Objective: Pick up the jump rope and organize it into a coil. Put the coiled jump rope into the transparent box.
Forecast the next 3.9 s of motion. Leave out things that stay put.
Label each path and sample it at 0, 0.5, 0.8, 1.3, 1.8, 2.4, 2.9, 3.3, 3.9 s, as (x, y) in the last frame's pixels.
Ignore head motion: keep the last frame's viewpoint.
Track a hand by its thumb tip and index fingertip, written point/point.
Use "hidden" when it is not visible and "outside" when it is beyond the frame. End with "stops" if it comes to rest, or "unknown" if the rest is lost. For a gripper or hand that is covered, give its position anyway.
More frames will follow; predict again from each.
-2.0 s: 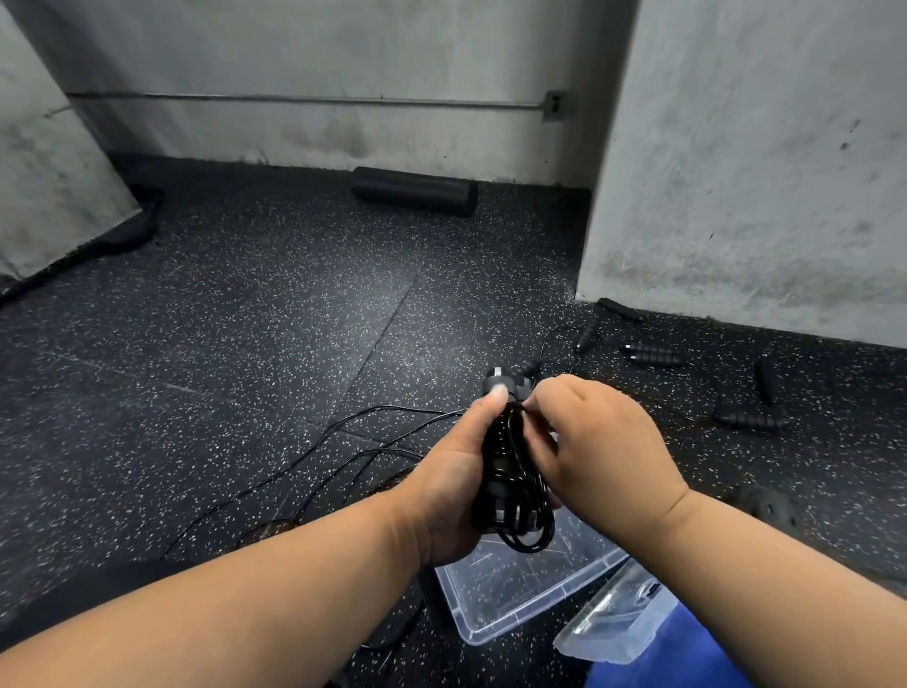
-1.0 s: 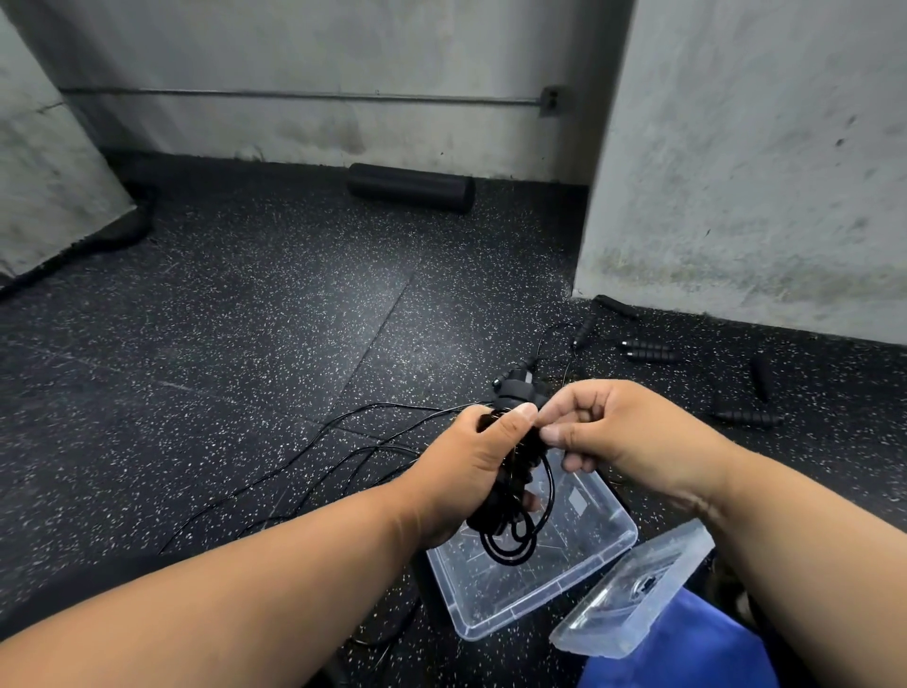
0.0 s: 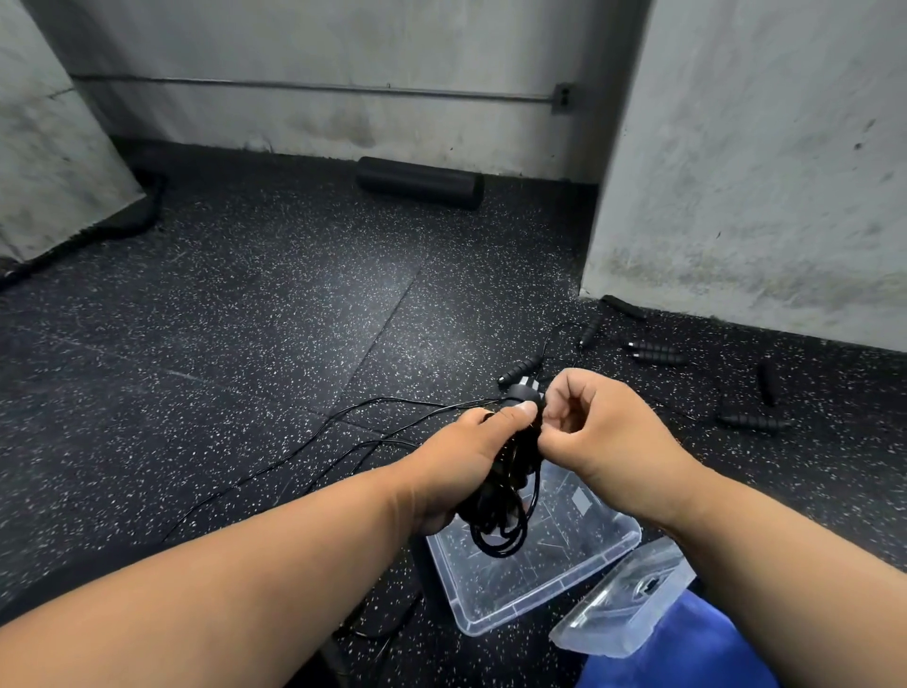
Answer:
black jump rope: (507, 475) (511, 466) (498, 448) (512, 496) (496, 513) (478, 531) (479, 531) (481, 528) (486, 542)
black jump rope with ribbed foam handles: (385, 440) (385, 440) (385, 440) (385, 440) (385, 440) (385, 440) (385, 440) (385, 440) (431, 412)
left hand: (533, 411)/(519, 437) (526, 407)/(544, 466) (512, 388)/(539, 436) (501, 427)/(467, 410) (454, 431)/(430, 428) (445, 442)/(425, 448) (454, 448)/(434, 452) (456, 448)/(434, 451) (430, 440)/(409, 429)
right hand: (543, 437)/(556, 427) (560, 386)/(568, 381) (537, 392)/(519, 419) (524, 445)/(529, 459) (508, 496)/(516, 522) (497, 513)/(504, 538) (500, 503)/(502, 531) (505, 501)/(509, 525) (465, 444)/(465, 453)

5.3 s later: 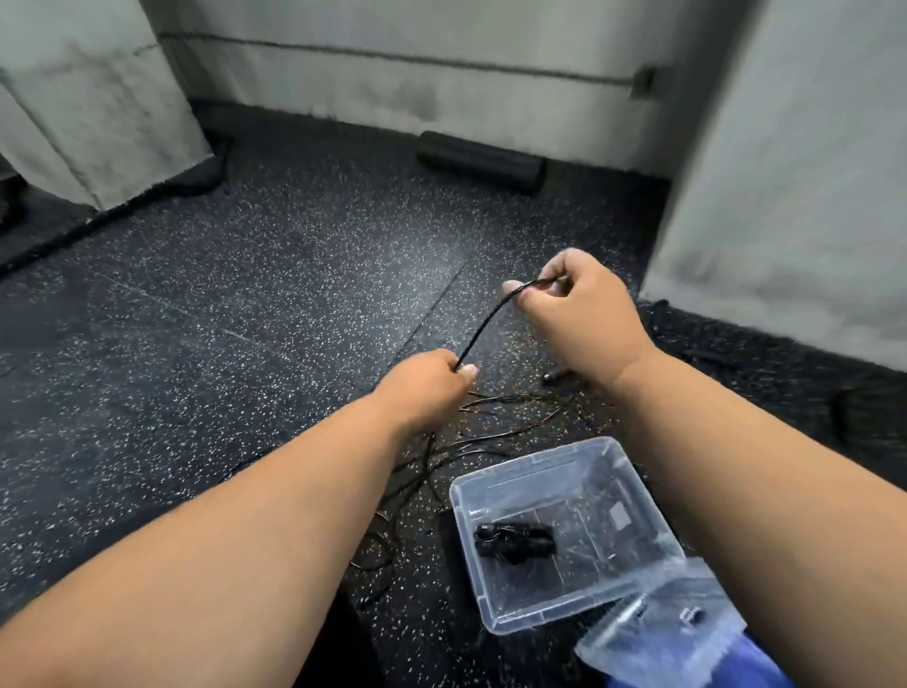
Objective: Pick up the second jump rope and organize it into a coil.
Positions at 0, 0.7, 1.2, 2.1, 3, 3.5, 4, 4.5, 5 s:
black jump rope with ribbed foam handles: (475, 348) hidden hidden hidden hidden hidden hidden outside hidden
left hand: (479, 366)/(463, 377) (624, 430)/(633, 446) outside/(556, 129) outside/(36, 239) (332, 344)/(338, 404) (533, 561)/(489, 476) (566, 589)/(554, 532) (454, 329)/(547, 388) (405, 37)/(611, 124)

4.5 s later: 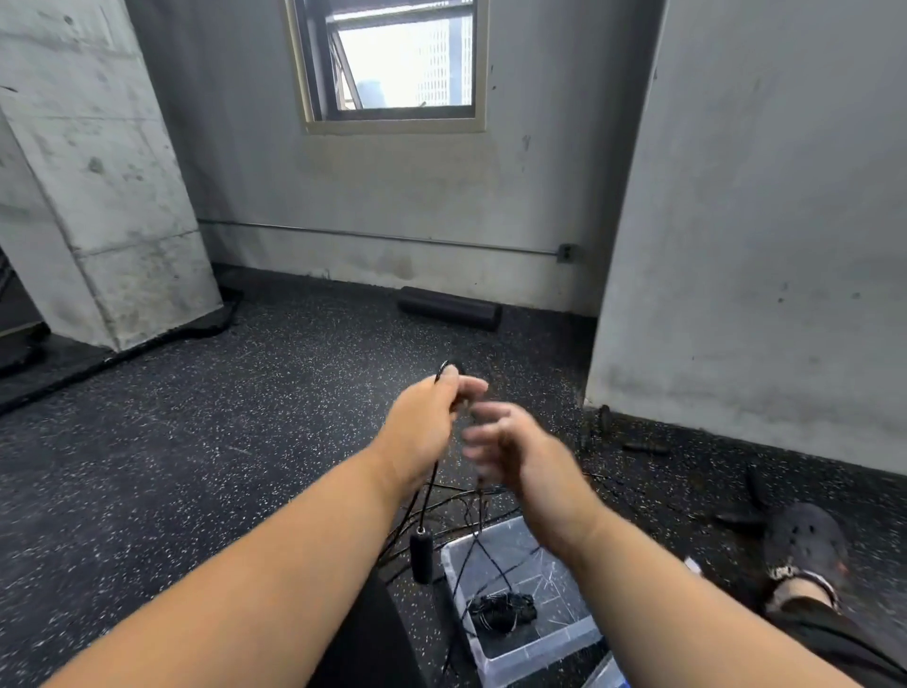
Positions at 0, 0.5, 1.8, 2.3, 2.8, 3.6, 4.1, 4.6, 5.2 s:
black jump rope with ribbed foam handles: (437, 475) (462, 471) (493, 551) (472, 582) (458, 564) (441, 567) (445, 568) (449, 524) (479, 493)
left hand: (450, 368)/(487, 390) (437, 282)/(491, 301) (462, 438)/(469, 474) (491, 475)/(472, 494) (444, 445)/(442, 459) (412, 436)/(413, 445) (416, 441)/(422, 445) (406, 453)/(375, 447) (480, 516)/(485, 517)
right hand: (492, 422)/(467, 411) (442, 498)/(441, 536) (537, 402)/(495, 453) (481, 439)/(443, 507) (451, 518)/(434, 542) (429, 567)/(399, 584) (437, 583)/(407, 588) (481, 565)/(482, 556) (506, 476)/(477, 469)

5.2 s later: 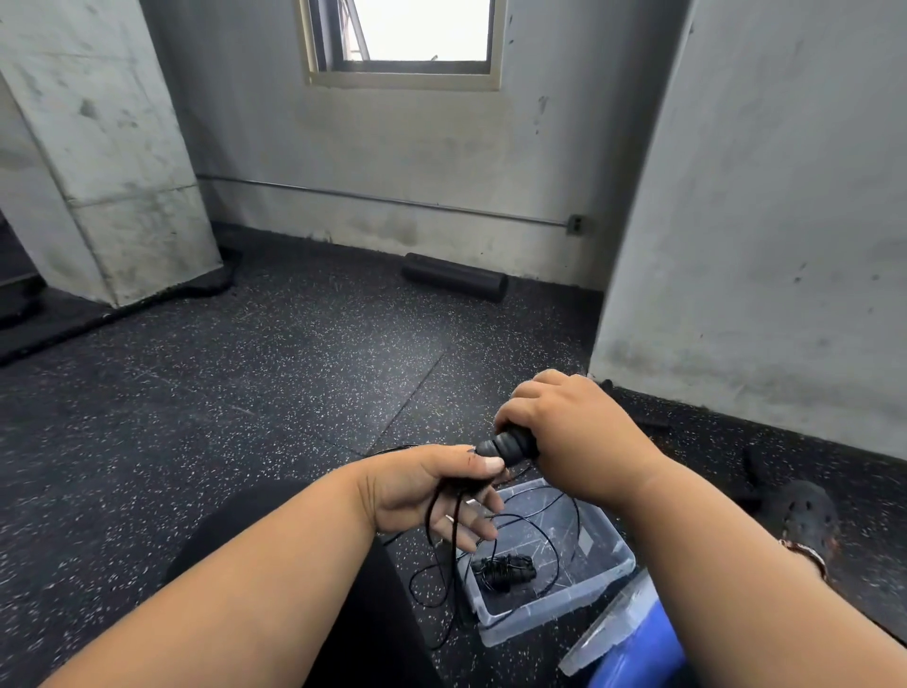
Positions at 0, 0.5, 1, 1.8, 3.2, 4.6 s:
black jump rope with ribbed foam handles: (499, 454) (421, 370) (467, 445) (502, 428) (537, 517) (522, 491)
left hand: (503, 476)/(503, 479) (443, 377)/(448, 388) (466, 501)/(437, 464) (511, 486)/(477, 440) (516, 564)/(510, 507) (520, 539)/(521, 440)
right hand: (527, 438)/(496, 431) (458, 534)/(431, 529) (512, 457)/(535, 457) (493, 470)/(501, 490) (482, 457)/(502, 462) (525, 495)/(512, 496)

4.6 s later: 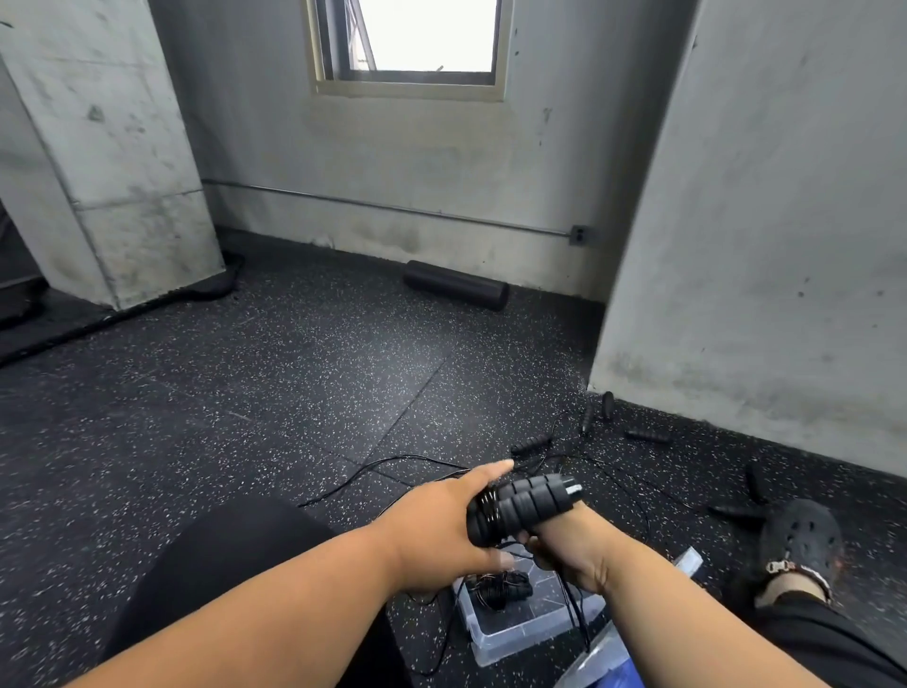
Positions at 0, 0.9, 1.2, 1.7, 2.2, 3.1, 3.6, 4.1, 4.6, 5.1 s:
black jump rope with ribbed foam handles: (516, 508) (516, 531) (492, 533) (519, 539) (503, 476) (511, 534) (499, 487) (492, 480) (497, 493) (501, 549)
left hand: (512, 559)/(515, 455) (496, 563)/(498, 511) (489, 592)/(483, 534) (499, 593)/(502, 528) (519, 531)/(498, 472) (490, 579)/(505, 513) (510, 548)/(500, 477) (489, 543)/(502, 452) (479, 547)/(498, 442) (463, 569)/(493, 528)
right hand: (519, 511)/(506, 513) (485, 495)/(507, 485) (468, 518)/(495, 499) (474, 480)/(513, 467) (508, 489)/(518, 497) (476, 465)/(501, 473) (498, 447)/(513, 462) (524, 486)/(512, 498) (528, 511)/(511, 511) (479, 499)/(508, 502)

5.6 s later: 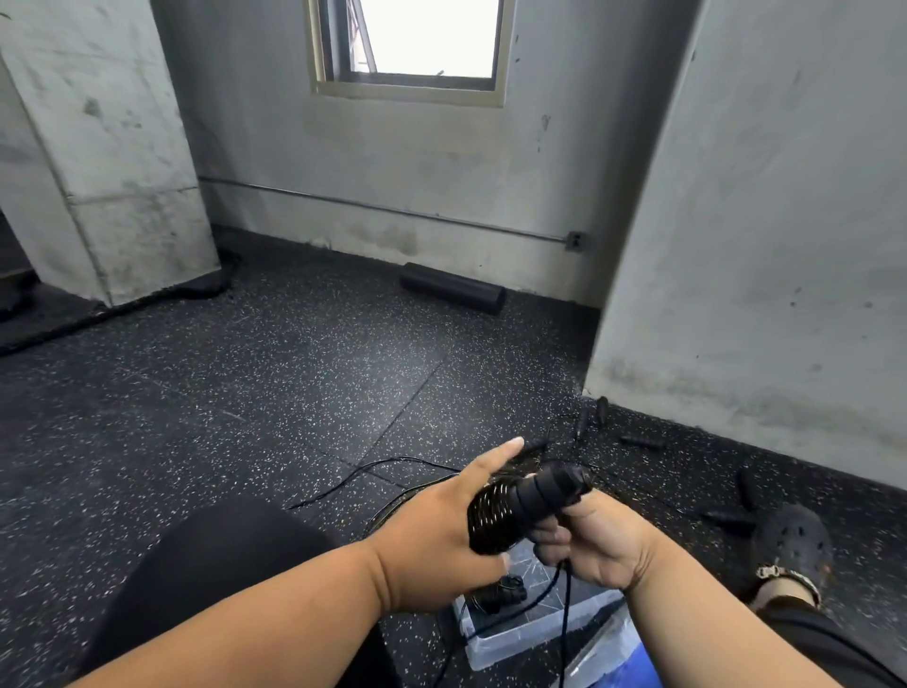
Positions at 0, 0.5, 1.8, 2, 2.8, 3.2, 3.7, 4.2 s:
black jump rope with ribbed foam handles: (517, 508) (478, 515) (464, 447) (466, 450) (472, 457) (467, 444) (469, 449) (440, 435)
left hand: (503, 553)/(525, 436) (458, 566)/(497, 479) (498, 466)/(479, 448) (489, 467)/(482, 450) (498, 463)/(492, 461) (492, 449)/(485, 452) (496, 458)/(484, 443) (475, 439)/(455, 420)
right hand: (521, 499)/(520, 503) (487, 520)/(514, 509) (517, 443)/(511, 469) (530, 425)/(514, 451) (550, 445)/(534, 471) (532, 453)/(507, 489) (530, 433)/(528, 481) (498, 439)/(510, 430)

